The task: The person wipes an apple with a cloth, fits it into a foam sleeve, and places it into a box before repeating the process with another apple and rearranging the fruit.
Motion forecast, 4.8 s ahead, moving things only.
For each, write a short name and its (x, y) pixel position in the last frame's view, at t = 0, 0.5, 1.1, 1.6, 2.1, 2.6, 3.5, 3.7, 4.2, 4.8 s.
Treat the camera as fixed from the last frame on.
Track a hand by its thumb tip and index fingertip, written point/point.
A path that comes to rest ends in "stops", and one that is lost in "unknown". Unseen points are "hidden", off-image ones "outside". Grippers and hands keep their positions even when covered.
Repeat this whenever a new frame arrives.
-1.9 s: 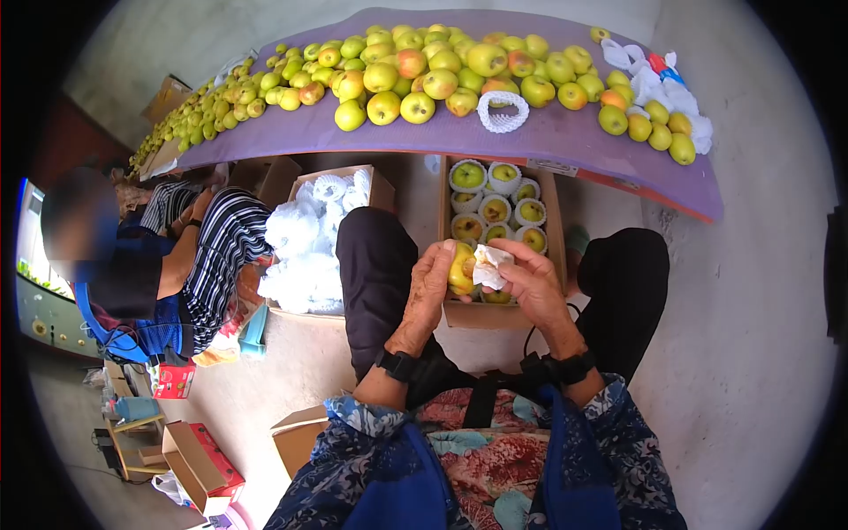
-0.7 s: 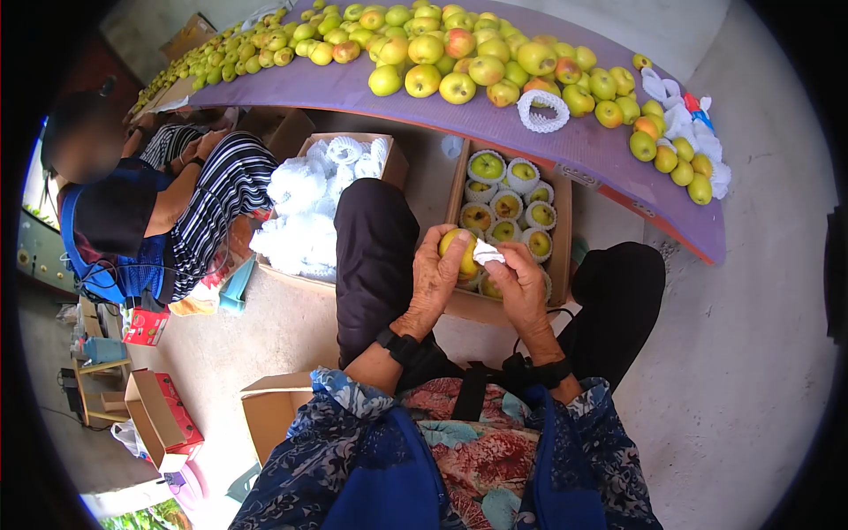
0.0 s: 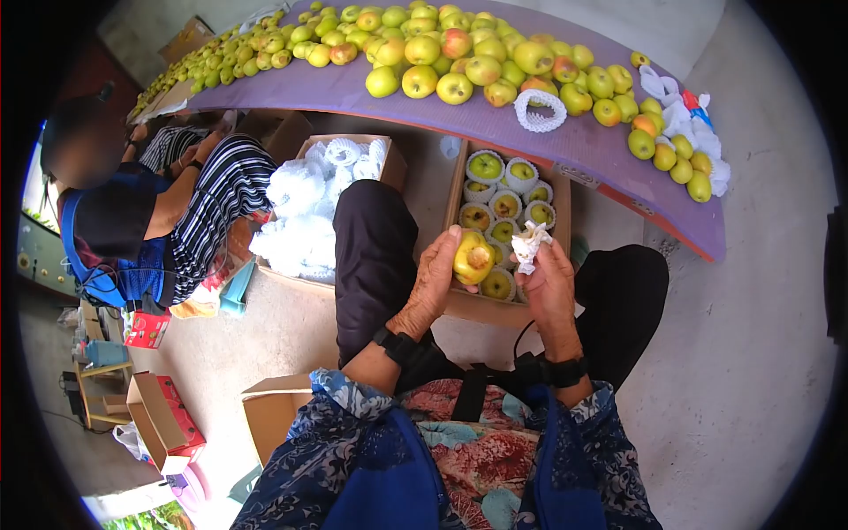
yellow apple with a blemish: (473, 257) (473, 258) (471, 265) (470, 263) (476, 257) (476, 268) (471, 266) (473, 269) (473, 263) (471, 276)
crumpled white wiping tissue: (529, 245) (521, 247) (491, 259) (499, 264) (529, 248) (511, 265) (493, 272) (495, 271) (532, 260) (522, 271)
left hand: (453, 227)/(474, 236) (460, 231)/(476, 236) (465, 234)/(475, 248) (474, 239)/(474, 241) (461, 230)/(478, 235) (467, 232)/(483, 249) (462, 234)/(480, 251) (464, 237)/(478, 253) (453, 230)/(479, 243) (446, 240)/(481, 249)
right hand: (545, 244)/(530, 232) (522, 258)/(516, 243) (493, 276)/(497, 259) (493, 270)/(492, 267) (524, 258)/(524, 239) (516, 277)/(515, 256) (494, 286)/(496, 263) (493, 284)/(497, 264) (543, 266)/(536, 245) (532, 278)/(530, 260)

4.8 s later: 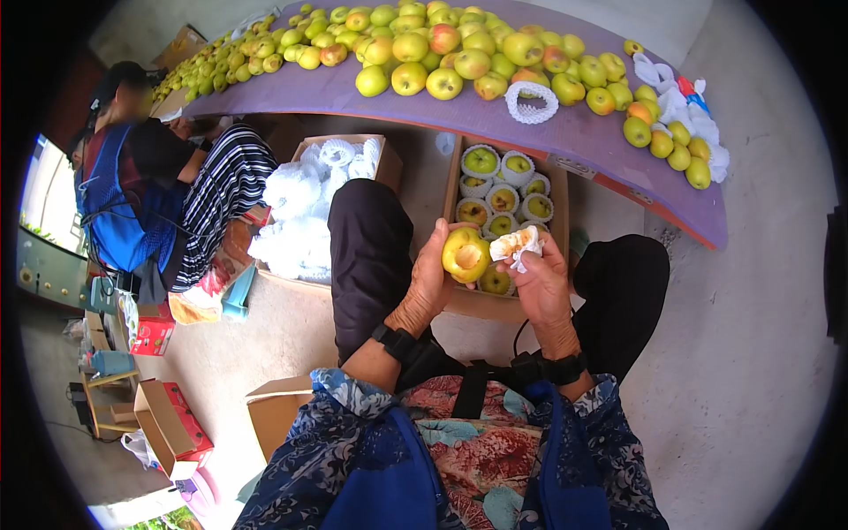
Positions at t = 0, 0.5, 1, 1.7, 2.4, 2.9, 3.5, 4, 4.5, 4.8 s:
yellow apple with a blemish: (465, 254) (473, 267) (485, 290) (471, 243) (444, 208) (441, 209) (480, 219) (483, 223) (480, 220) (475, 213)
crumpled white wiping tissue: (515, 245) (513, 253) (515, 258) (534, 240) (532, 238) (531, 238) (544, 232) (532, 235) (539, 227) (541, 227)
left hand: (437, 218)/(474, 229) (448, 224)/(486, 241) (472, 238)/(501, 274) (438, 215)/(482, 225) (416, 199)/(452, 192) (410, 202)/(454, 202) (463, 214)/(478, 196) (468, 213)/(482, 200) (462, 212)/(479, 203) (456, 210)/(469, 189)
right hand: (527, 252)/(524, 234) (517, 263)/(518, 244) (523, 267)/(524, 248) (546, 244)/(541, 228) (544, 242)/(538, 227) (543, 241)/(538, 226) (554, 232)/(549, 208) (538, 238)/(532, 214) (520, 250)/(538, 206) (533, 237)/(540, 211)

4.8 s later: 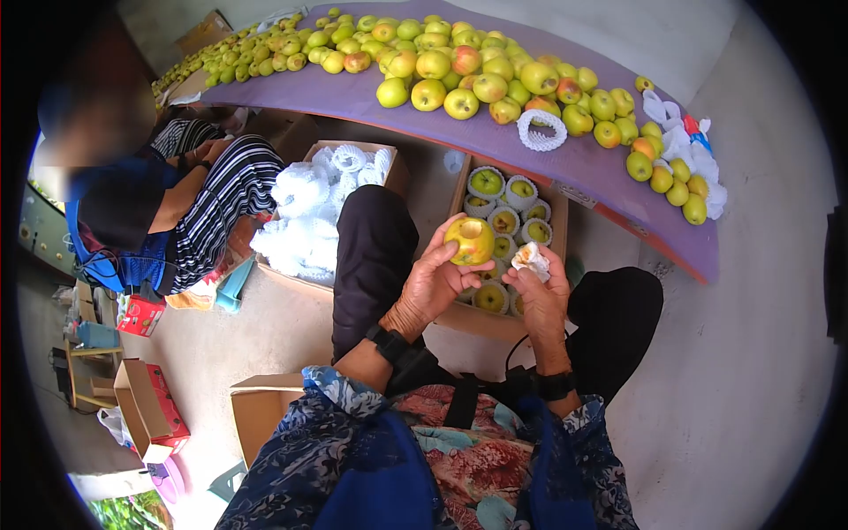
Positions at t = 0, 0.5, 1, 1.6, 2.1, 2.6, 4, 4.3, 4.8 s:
yellow apple with a blemish: (469, 242) (427, 225) (462, 260) (466, 271) (470, 271) (470, 269) (460, 250) (450, 246) (447, 242)
crumpled white wiping tissue: (530, 261) (515, 262) (512, 263) (499, 276) (506, 270) (516, 267) (654, 313) (720, 333) (633, 397)
left hand: (452, 240)/(466, 217) (428, 253)/(422, 190) (471, 289)/(466, 232) (475, 305)/(470, 247) (477, 307)/(471, 246) (480, 305)/(472, 243) (471, 281)/(452, 225) (440, 247)/(455, 227) (411, 228)/(460, 236)
right hand: (521, 271)/(531, 246) (504, 274)/(519, 245) (501, 276)/(510, 251) (489, 282)/(496, 265) (498, 276)/(504, 260) (506, 273)/(515, 257) (653, 321)/(660, 292) (714, 336)/(724, 317) (627, 398)/(634, 389)

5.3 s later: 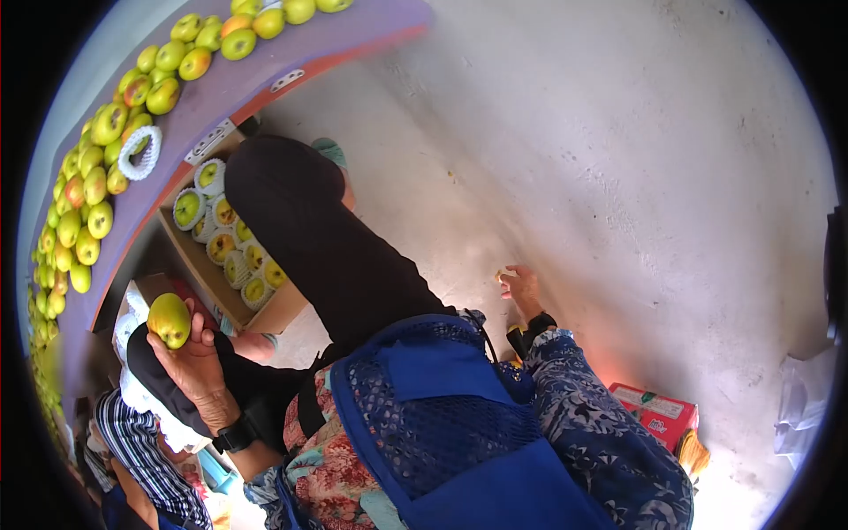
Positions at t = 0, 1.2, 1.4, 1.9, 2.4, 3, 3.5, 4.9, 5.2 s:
yellow apple with a blemish: (168, 319) (177, 306) (170, 311) (78, 292) (96, 228) (106, 228) (106, 234) (104, 251) (102, 248)
white foam net sleeve: (139, 152) (139, 152) (139, 152) (139, 152) (139, 152) (135, 169) (123, 203) (109, 234) (109, 236)
left hand: (149, 337)/(165, 303) (166, 316)/(175, 293) (168, 319)/(163, 298) (76, 302)/(71, 281) (98, 226)/(92, 218) (116, 238)/(99, 218) (118, 248)/(97, 223) (106, 254)/(108, 249) (97, 255)/(103, 248)
right hand: (501, 276)/(503, 268) (466, 213)/(463, 208) (420, 160)/(412, 161) (199, 192)/(202, 188) (135, 164)/(131, 140) (129, 155)/(126, 145) (113, 206)/(115, 195) (113, 256)/(98, 228) (104, 262)/(95, 220)

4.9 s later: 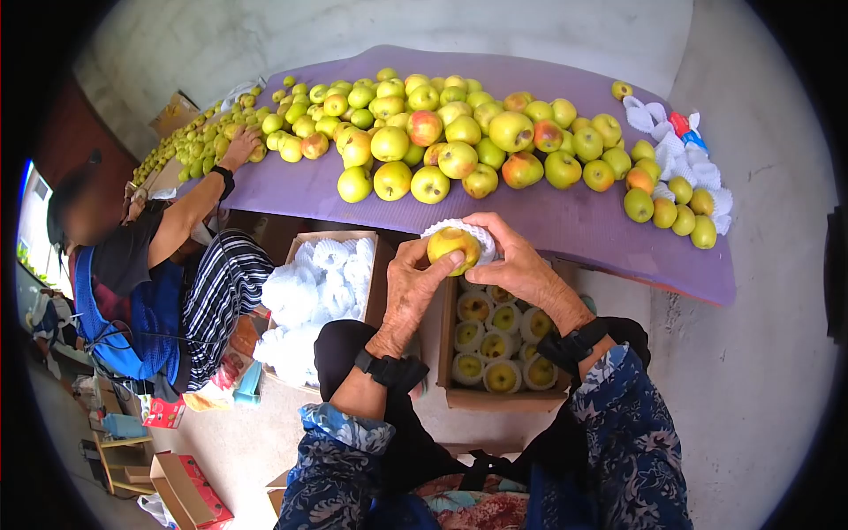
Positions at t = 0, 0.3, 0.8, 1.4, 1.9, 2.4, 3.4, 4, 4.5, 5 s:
yellow apple with a blemish: (453, 249) (459, 247) (459, 247) (468, 254) (466, 271) (443, 261) (483, 267) (475, 288) (472, 280) (471, 282)
white foam net sleeve: (464, 237) (462, 239) (456, 245) (468, 255) (466, 271) (445, 263) (487, 264) (477, 289) stops
left hand: (456, 256)/(446, 242) (456, 252)/(448, 239) (426, 251)/(429, 243) (439, 263)/(435, 240) (453, 269)/(435, 241) (441, 253)/(438, 235) (434, 227)/(417, 214) (421, 233)/(418, 219) (428, 236)/(427, 223) (435, 237)/(441, 228)
right hand: (468, 273)/(468, 226) (458, 268)/(468, 214) (462, 259)/(465, 214) (470, 275)/(468, 210) (467, 288)/(459, 228) (460, 287)/(456, 231) (482, 278)/(488, 249) (470, 292)/(482, 283) (464, 283)/(488, 275) (466, 286)/(489, 276)

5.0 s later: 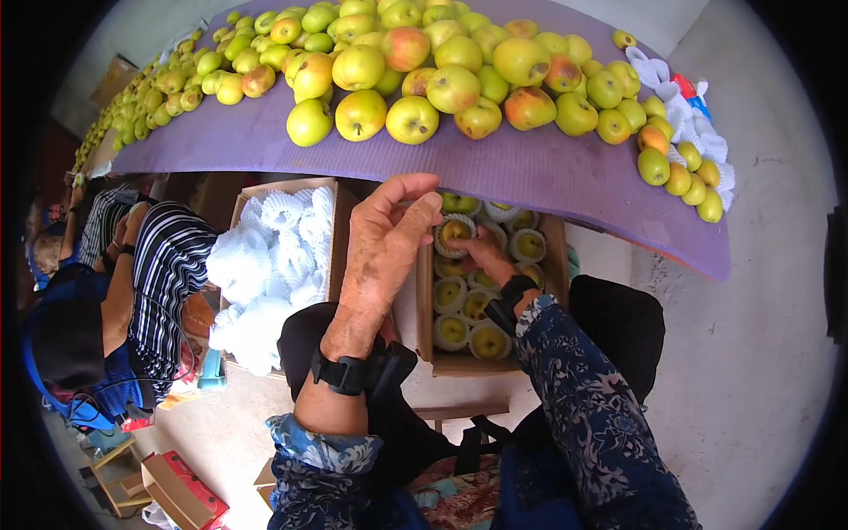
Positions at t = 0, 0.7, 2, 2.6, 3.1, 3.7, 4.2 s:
left hand: (434, 198)/(438, 183) (439, 199)/(443, 185) (435, 198)/(436, 186) (478, 210)/(480, 202) (488, 218)/(490, 206) (492, 225)/(494, 214) (455, 175)/(467, 176)
right hand: (449, 241)/(472, 226) (453, 239)/(469, 218) (457, 243)/(450, 226) (538, 106)/(564, 55) (512, 89)/(537, 43) (518, 89)/(542, 40) (527, 96)/(536, 48)

